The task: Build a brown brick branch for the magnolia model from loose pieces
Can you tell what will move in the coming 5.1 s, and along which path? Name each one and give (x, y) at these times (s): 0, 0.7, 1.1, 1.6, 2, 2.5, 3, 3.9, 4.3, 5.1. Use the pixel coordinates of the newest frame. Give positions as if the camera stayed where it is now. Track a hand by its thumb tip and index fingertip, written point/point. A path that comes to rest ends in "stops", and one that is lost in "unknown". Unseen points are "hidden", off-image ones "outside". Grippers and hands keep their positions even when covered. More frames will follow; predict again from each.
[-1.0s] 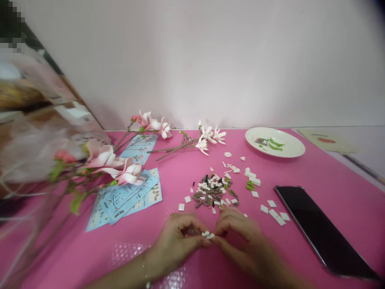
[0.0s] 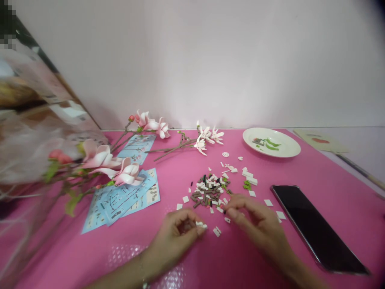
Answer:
white notched brick assembly: (202, 226) (199, 221) (200, 222) (203, 225) (204, 228) (203, 226) (205, 235) (196, 233) (193, 232) (193, 232)
narrow white brick: hidden hidden hidden hidden (227, 205) (223, 216) (218, 232) (233, 200) (239, 195) (229, 204)
left hand: (207, 228)/(203, 230) (206, 221)/(204, 218) (207, 223)/(206, 219) (210, 230)/(209, 221) (212, 232)/(211, 224) (212, 232)/(209, 223) (214, 236)/(212, 239) (201, 226)/(204, 229) (182, 201)/(182, 213) (180, 223)/(186, 228)
right hand: (229, 207)/(230, 212) (228, 207)/(225, 212) (237, 199)/(232, 204) (234, 204)/(234, 204) (226, 205)/(223, 202) (223, 216)/(228, 220) (208, 233)/(210, 238) (233, 200)/(236, 204) (238, 195)/(240, 201) (227, 204)/(230, 208)

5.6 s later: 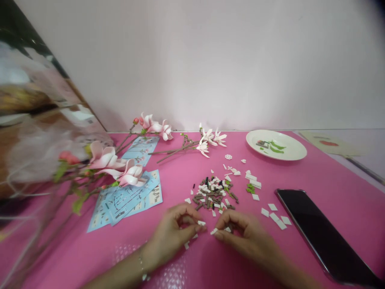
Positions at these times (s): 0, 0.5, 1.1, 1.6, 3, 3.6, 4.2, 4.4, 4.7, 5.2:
white square brick assembly: (202, 224) (206, 232) (204, 229) (209, 231) (208, 230) (207, 230) (207, 236) (206, 235) (202, 225) (204, 228)
left hand: (206, 226)/(200, 223) (205, 232)/(205, 235) (203, 230)/(208, 233) (209, 234)/(214, 233) (210, 232)/(206, 230) (209, 232)/(208, 225) (213, 240)/(208, 238) (211, 238)/(206, 235) (209, 228)/(202, 225) (208, 231)/(206, 226)
right hand: (216, 230)/(219, 236) (210, 232)/(215, 240) (211, 229)/(214, 236) (212, 229)/(213, 237) (210, 230)/(215, 239) (211, 230)/(215, 239) (212, 234)/(215, 245) (212, 234)/(212, 242) (213, 236)/(219, 241) (214, 235)/(214, 236)

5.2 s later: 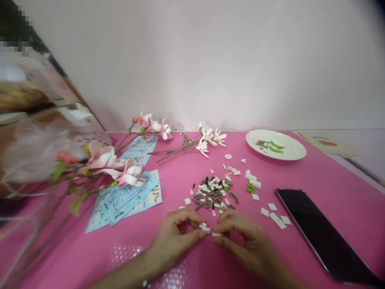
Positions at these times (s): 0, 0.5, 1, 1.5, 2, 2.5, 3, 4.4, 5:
white square brick assembly: (205, 228) (206, 231) (208, 234) (208, 235) (210, 237) (209, 236) (209, 236) (210, 239) (209, 239)
left hand: (208, 231)/(206, 226) (209, 233)/(209, 230) (212, 237)/(213, 234) (213, 238)/(212, 239) (214, 237)/(213, 239) (213, 236)/(211, 238) (213, 239)/(212, 237) (212, 243)/(213, 244) (210, 241)/(210, 244)
right hand: (215, 235)/(215, 237) (212, 235)/(212, 240) (212, 231)/(214, 240) (211, 233)/(215, 243) (212, 234)/(217, 247) (213, 238)/(214, 246) (213, 237)/(213, 244) (214, 238)/(220, 248) (213, 238)/(217, 248)

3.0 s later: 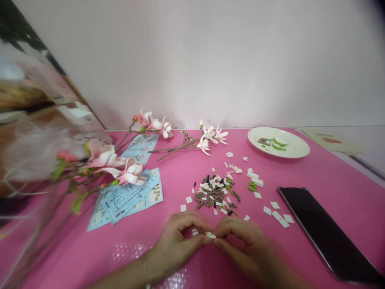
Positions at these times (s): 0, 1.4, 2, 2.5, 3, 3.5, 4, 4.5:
left hand: (214, 238)/(214, 236) (214, 242)/(215, 243) (212, 241)/(212, 243) (207, 232)/(208, 239) (209, 230)/(211, 237) (199, 217)/(200, 224) (186, 221)/(192, 224) (175, 214)/(181, 225)
right hand: (215, 236)/(215, 243) (216, 237)/(222, 247) (215, 237)/(219, 247) (219, 229)/(221, 241) (215, 230)/(217, 239) (216, 231)/(219, 240) (226, 212)/(224, 220) (237, 199)/(232, 200)

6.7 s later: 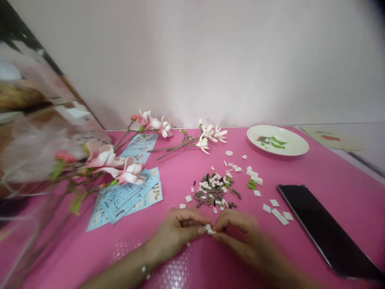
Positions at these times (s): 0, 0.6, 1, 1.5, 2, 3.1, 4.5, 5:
left hand: (211, 231)/(211, 224) (213, 235)/(210, 228) (213, 231)/(208, 224) (212, 228)/(207, 224) (213, 233)/(210, 228) (214, 235)/(212, 238) stops
right hand: (214, 231)/(216, 236) (217, 232)/(218, 238) (223, 229)/(224, 236) (216, 224)/(206, 223) (212, 231)/(214, 237) (214, 230)/(218, 240) stops

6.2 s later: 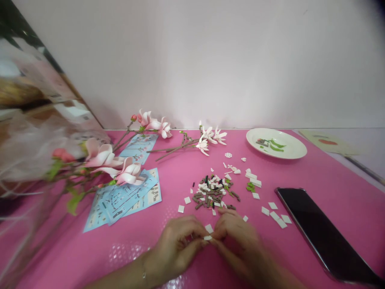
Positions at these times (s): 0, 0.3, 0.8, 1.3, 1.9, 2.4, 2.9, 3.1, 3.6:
small white brick assembly: (208, 238) (206, 232) (205, 232) (204, 227) (199, 216) (201, 215) (204, 219) (204, 221) (207, 227)
thin white brick: hidden hidden hidden hidden hidden (225, 213) (220, 224) (217, 227) (213, 235)
left hand: (206, 239)/(211, 243) (207, 233)/(207, 237) (208, 233)/(208, 238) (208, 228)/(205, 233) (203, 216)/(201, 213) (205, 218)/(206, 214) (208, 222)/(206, 223) (210, 224)/(207, 225) (212, 230)/(209, 232)
right hand: (215, 236)/(218, 246) (221, 223)/(217, 225) (238, 201)/(227, 181) (234, 200)/(225, 189) (232, 201)/(225, 199) (228, 213)/(221, 208) (221, 224)/(217, 225) (218, 228)/(214, 224) (216, 234)/(215, 215)

